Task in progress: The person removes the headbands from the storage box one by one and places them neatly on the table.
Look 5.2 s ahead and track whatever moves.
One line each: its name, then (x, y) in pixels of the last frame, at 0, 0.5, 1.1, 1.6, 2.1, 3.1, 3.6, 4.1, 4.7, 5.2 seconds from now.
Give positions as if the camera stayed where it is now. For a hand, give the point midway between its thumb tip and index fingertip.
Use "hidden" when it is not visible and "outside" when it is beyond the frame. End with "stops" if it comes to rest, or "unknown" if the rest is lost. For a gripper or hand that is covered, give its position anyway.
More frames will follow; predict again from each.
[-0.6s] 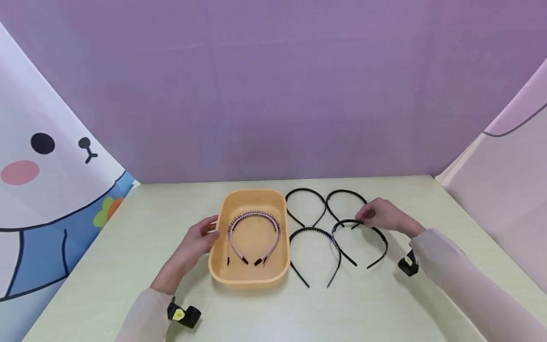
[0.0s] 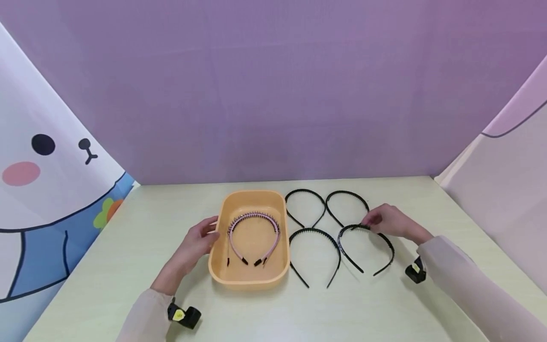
right hand: (367, 228) (371, 232) (370, 234) (370, 229) (369, 228) (365, 221) (351, 215) (334, 210) (320, 206) (307, 205)

